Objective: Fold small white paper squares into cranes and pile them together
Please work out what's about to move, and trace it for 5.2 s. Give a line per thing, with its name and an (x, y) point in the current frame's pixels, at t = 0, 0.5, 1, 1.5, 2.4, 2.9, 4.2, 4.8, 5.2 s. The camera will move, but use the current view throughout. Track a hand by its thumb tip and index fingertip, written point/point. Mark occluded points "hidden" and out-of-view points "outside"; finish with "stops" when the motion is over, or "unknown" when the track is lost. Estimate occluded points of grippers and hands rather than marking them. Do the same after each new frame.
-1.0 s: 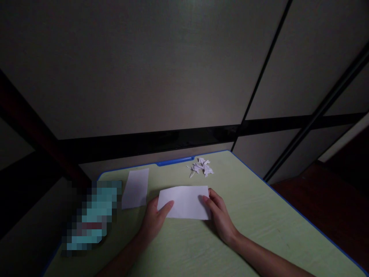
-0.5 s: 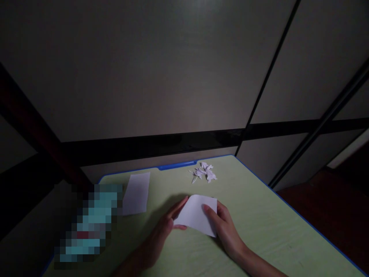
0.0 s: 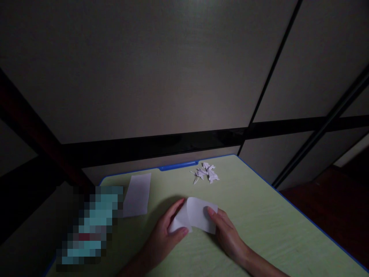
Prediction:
white origami paper: (194, 215) (191, 211) (192, 210) (192, 214) (211, 207) (210, 206) (211, 203) (211, 202) (208, 203)
left hand: (185, 228)/(183, 202) (183, 221)/(180, 202) (185, 225)/(182, 202) (191, 225)/(187, 205) (193, 226)/(191, 234) (192, 226)/(195, 232) (189, 220)/(192, 230) (190, 220)/(192, 232) (194, 220)/(192, 232)
right hand: (208, 209)/(198, 207) (203, 213)/(197, 202) (202, 211)/(196, 201) (204, 231)/(196, 213) (200, 212)/(203, 221) (198, 213)/(206, 229) (201, 209)/(204, 221) (201, 210)/(206, 226) (196, 212)/(202, 227)

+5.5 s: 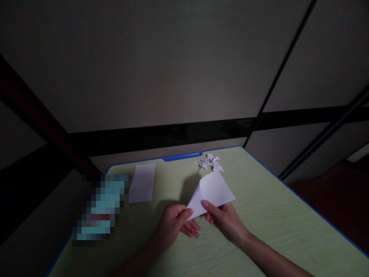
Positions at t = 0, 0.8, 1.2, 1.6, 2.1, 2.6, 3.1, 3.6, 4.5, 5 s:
white origami paper: (212, 192) (205, 202) (203, 210) (201, 210) (205, 201) (211, 194) (205, 202) (196, 218) (187, 225) (187, 223)
left hand: (197, 208)/(195, 220) (196, 211)/(192, 220) (193, 207)/(186, 222) (188, 200)/(180, 216) (191, 206)/(182, 223) (193, 208)/(187, 224) (187, 200)/(188, 208) (188, 205)/(186, 215) (181, 201)/(183, 209) (182, 201)/(183, 209)
right hand: (202, 201)/(205, 212) (196, 218)/(205, 230) (196, 228)/(201, 232) (195, 231)/(201, 232) (197, 217)/(205, 230) (200, 206)/(208, 225) (194, 217)/(202, 230) (201, 214)/(196, 231) (204, 233)/(187, 212) (204, 229)/(189, 212)

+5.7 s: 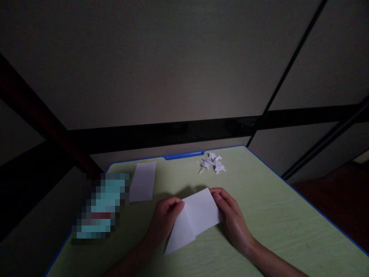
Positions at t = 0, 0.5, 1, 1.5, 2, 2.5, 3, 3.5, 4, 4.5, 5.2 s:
white origami paper: (194, 218) (193, 222) (194, 219) (191, 215) (192, 216) (191, 218) (200, 194) (201, 211) (204, 211) (198, 211) (193, 218)
left hand: (185, 203)/(183, 213) (186, 205)/(183, 215) (185, 203)/(184, 213) (181, 199)/(180, 207) (183, 201)/(181, 210) (185, 201)/(184, 213) (183, 201)/(180, 204) (187, 215)/(197, 200) (188, 217)/(200, 200) (185, 200)/(187, 193) (183, 197)/(185, 204)
right hand: (215, 195)/(209, 197) (219, 189)/(217, 205) (214, 193)/(215, 202) (218, 190)/(220, 210) (218, 190)/(215, 205) (204, 210)/(197, 215) (212, 194)/(208, 192) (201, 215)/(197, 201) (204, 213)/(200, 203) (198, 214)/(192, 210) (194, 221)/(186, 221)

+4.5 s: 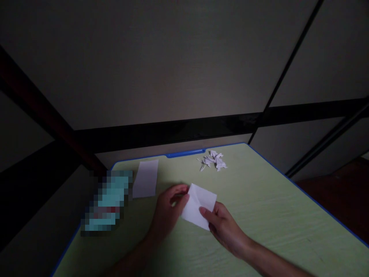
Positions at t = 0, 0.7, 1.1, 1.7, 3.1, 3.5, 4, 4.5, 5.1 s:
white origami paper: (199, 205) (194, 213) (198, 208) (196, 196) (193, 191) (192, 193) (194, 194) stops
left hand: (186, 196)/(189, 189) (185, 193)/(186, 200) (186, 195)/(185, 204) (191, 198)/(190, 211) (188, 190)/(193, 200) (188, 191)/(193, 201) (191, 193)/(198, 206) (196, 200)/(202, 204) (201, 206)/(202, 206)
right hand: (199, 209)/(193, 205) (195, 215)/(187, 216) (199, 208)/(192, 206) (202, 201)/(204, 205) (209, 192)/(212, 194) (209, 192)/(211, 193) (208, 192)/(208, 196) (212, 189)/(213, 197) (209, 191)/(210, 199)

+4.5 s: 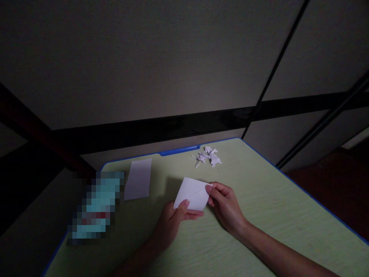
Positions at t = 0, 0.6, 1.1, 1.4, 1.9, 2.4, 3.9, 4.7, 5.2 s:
white origami paper: (193, 195) (190, 194) (188, 193) (189, 192) (192, 190) (190, 190) (196, 204) (195, 206) (193, 201)
left hand: (191, 198)/(197, 201) (196, 204)/(197, 203) (199, 206)/(199, 203) (198, 206)/(200, 204) (183, 190)/(188, 199) (186, 195)/(191, 201) (183, 205)/(189, 202) (191, 215)/(196, 200) (191, 204)/(196, 209)
right hand: (207, 186)/(208, 194) (204, 188)/(205, 197) (203, 189)/(204, 197) (205, 188)/(206, 196) (206, 186)/(207, 196) (205, 188)/(208, 197) (206, 195)/(204, 191) (205, 198)/(203, 195) (200, 194)/(199, 212)

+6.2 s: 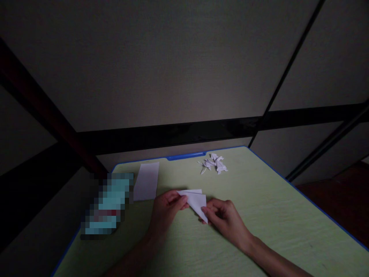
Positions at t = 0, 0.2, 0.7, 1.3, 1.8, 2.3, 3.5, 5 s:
white origami paper: (195, 202) (195, 204) (200, 226) (200, 212) (204, 199) (208, 201) (193, 205) (197, 229)
left hand: (190, 197)/(188, 197) (190, 198)/(187, 207) (191, 200)/(192, 215) (201, 212)/(200, 223) (198, 210)/(194, 223) (196, 211)/(191, 231) (187, 192)/(195, 197) (199, 216)/(198, 202)
right hand: (201, 209)/(203, 221) (202, 213)/(206, 226) (199, 215)/(206, 224) (203, 206)/(205, 218) (207, 200)/(206, 207) (216, 193)/(213, 208) (203, 207)/(207, 225) (207, 201)/(207, 207)

